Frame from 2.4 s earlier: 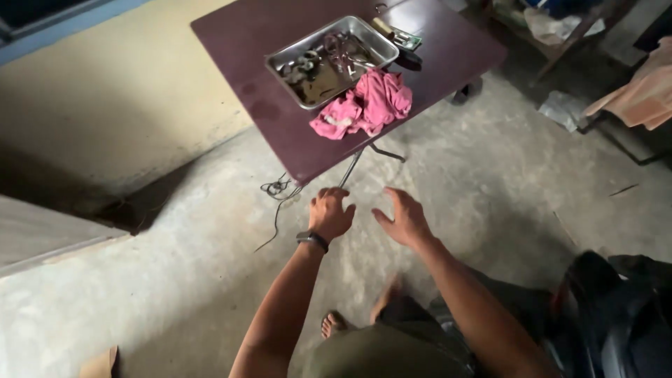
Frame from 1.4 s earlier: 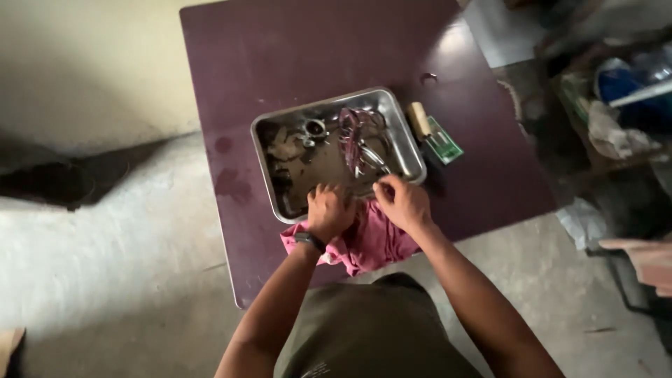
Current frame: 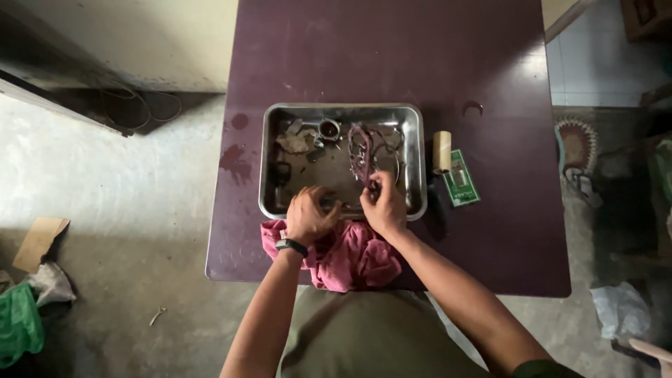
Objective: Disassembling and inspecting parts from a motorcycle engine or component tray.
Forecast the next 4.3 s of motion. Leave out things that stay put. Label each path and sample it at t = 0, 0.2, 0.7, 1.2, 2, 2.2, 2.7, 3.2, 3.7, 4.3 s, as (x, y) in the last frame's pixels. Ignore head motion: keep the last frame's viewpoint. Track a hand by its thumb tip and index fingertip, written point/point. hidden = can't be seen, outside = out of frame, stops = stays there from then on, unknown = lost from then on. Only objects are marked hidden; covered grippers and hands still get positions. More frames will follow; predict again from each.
maroon cord loop with metal bits: (361, 152) (361, 153) (357, 158) (367, 140) (348, 150) (341, 129) stops
cylindrical metal gear assembly: (328, 203) (328, 204) (328, 204) (330, 207) (331, 207) (330, 207) (329, 208) (330, 210) (329, 207) (313, 203)
small dark metal shaft piece: (281, 172) (281, 172) (281, 172) (281, 172) (281, 172) (281, 172) (281, 172) (281, 172) (289, 166) (301, 156)
left hand: (339, 204)/(330, 192) (338, 207)/(330, 196) (337, 206)/(329, 195) (338, 208)/(329, 198) (337, 210)/(332, 203) (337, 208)/(332, 201) (336, 206)/(329, 202) (335, 209)/(327, 203) (335, 210)/(325, 199) (320, 207)/(316, 191)
right hand: (364, 190)/(373, 179) (367, 190)/(380, 169) (364, 191)/(372, 166) (383, 172)/(394, 147) (382, 158)/(385, 127) (398, 154)/(409, 126) (381, 202)/(385, 182) (339, 183)/(336, 165) (294, 176)/(274, 160) (297, 175)/(296, 152)

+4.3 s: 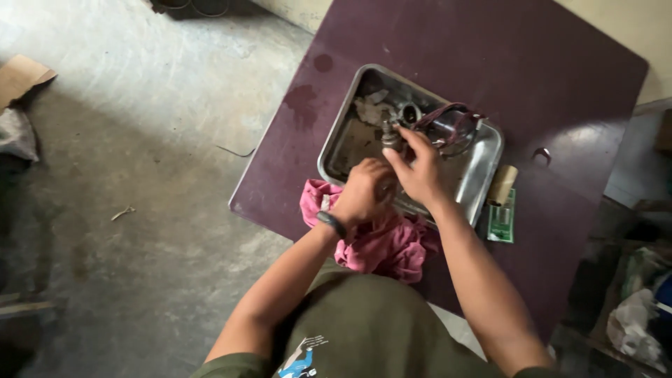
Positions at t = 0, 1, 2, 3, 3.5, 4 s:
cylindrical metal gear assembly: (385, 187) (440, 167) (412, 170) (349, 151) (330, 168) (342, 166)
round metal flange fitting: (410, 113) (410, 113) (410, 113) (410, 113) (395, 131) (401, 164)
left hand: (391, 194)/(393, 176) (421, 185)/(421, 163) (398, 177)/(398, 154) (338, 155)/(349, 144) (316, 158)/(328, 151) (335, 159)/(343, 156)
right hand: (386, 153)/(395, 130) (463, 180)/(463, 187) (423, 182)/(427, 171) (448, 131)/(475, 109) (389, 145)/(393, 129) (405, 174)/(413, 159)

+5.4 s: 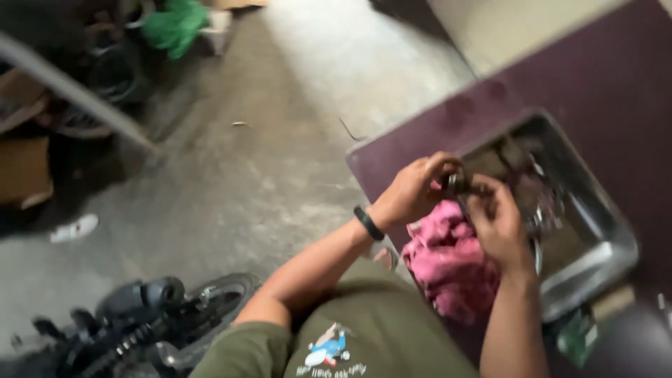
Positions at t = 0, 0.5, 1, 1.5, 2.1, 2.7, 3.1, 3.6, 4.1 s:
cylindrical metal gear assembly: (456, 183) (308, 147) (125, 75) outside outside outside (101, 1) (127, 25) (124, 21)
oil bottle with red cap: hidden hidden hidden (133, 4) (133, 4) (133, 4) (133, 4) (133, 0) outside
left hand: (451, 191)/(457, 160) (306, 157)/(289, 133) (111, 80)/(88, 60) outside outside outside outside/(102, 3) (131, 20)/(133, 23) (131, 15)/(130, 18)
right hand: (471, 203)/(470, 191) (326, 140)/(326, 136) (148, 71)/(156, 79) outside outside outside outside outside outside

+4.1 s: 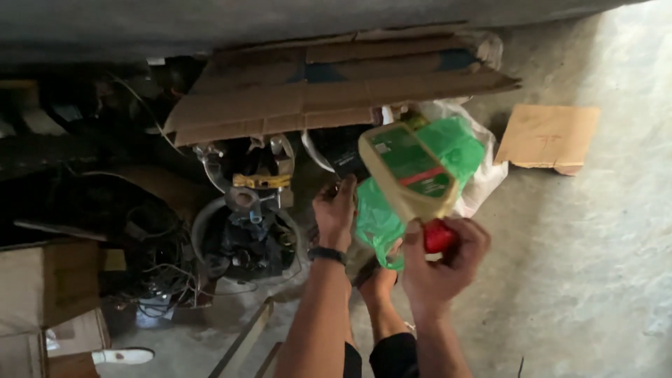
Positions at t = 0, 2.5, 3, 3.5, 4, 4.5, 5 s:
oil bottle with red cap: (410, 173) hidden hidden (381, 120) (363, 123) (391, 91) (370, 118)
long flattened cardboard sheet: (336, 89) (289, 78) (290, 72) (303, 63) (297, 92) (295, 65) (291, 59)
left hand: (351, 177)/(351, 195) (250, 137)/(230, 123) (241, 137)/(217, 115) (213, 95)/(219, 113) (318, 166)/(293, 131) (304, 115)/(303, 110) (313, 118)/(305, 106)

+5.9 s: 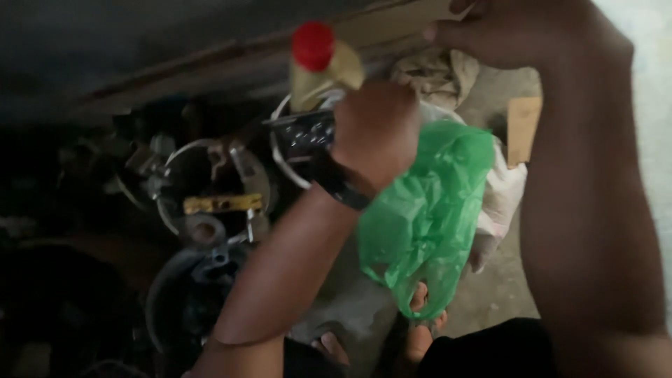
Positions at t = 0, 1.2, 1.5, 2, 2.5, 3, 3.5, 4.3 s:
green plastic bag: (428, 215) (519, 177) (565, 119) (460, 160) stops
left hand: (413, 119)/(406, 109) outside/(631, 86) outside outside outside outside unknown
right hand: (434, 34)/(449, 16) outside/(668, 134) outside outside outside unknown

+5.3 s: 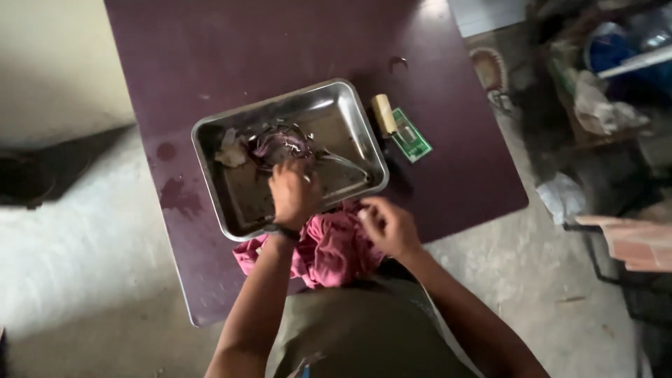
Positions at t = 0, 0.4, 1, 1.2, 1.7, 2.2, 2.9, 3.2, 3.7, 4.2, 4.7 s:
maroon cord loop with metal bits: (278, 145) (237, 164) (226, 177) (227, 170) (242, 182) stops
curved silver lever: (346, 164) (338, 156) (335, 135) (350, 131) (341, 140) (341, 140) (341, 140) (341, 140) (328, 139) (327, 134) (323, 133)
left hand: (313, 175)/(307, 163) (252, 187)/(239, 183) (263, 198)/(209, 191) (257, 193)/(209, 180) (279, 131)/(280, 125) (295, 136)/(297, 132) (243, 207)/(236, 198) (253, 222)/(233, 209) (250, 228)/(210, 236) stops
right hand: (361, 212)/(364, 200) (359, 156)/(357, 146) (348, 151)/(347, 140) (361, 146)/(360, 137) (376, 160)/(376, 145) (401, 168)/(401, 156) (355, 171)/(355, 164) (341, 174)/(337, 169) (356, 175)/(354, 167) (360, 162)/(356, 156) (361, 163)/(353, 164)

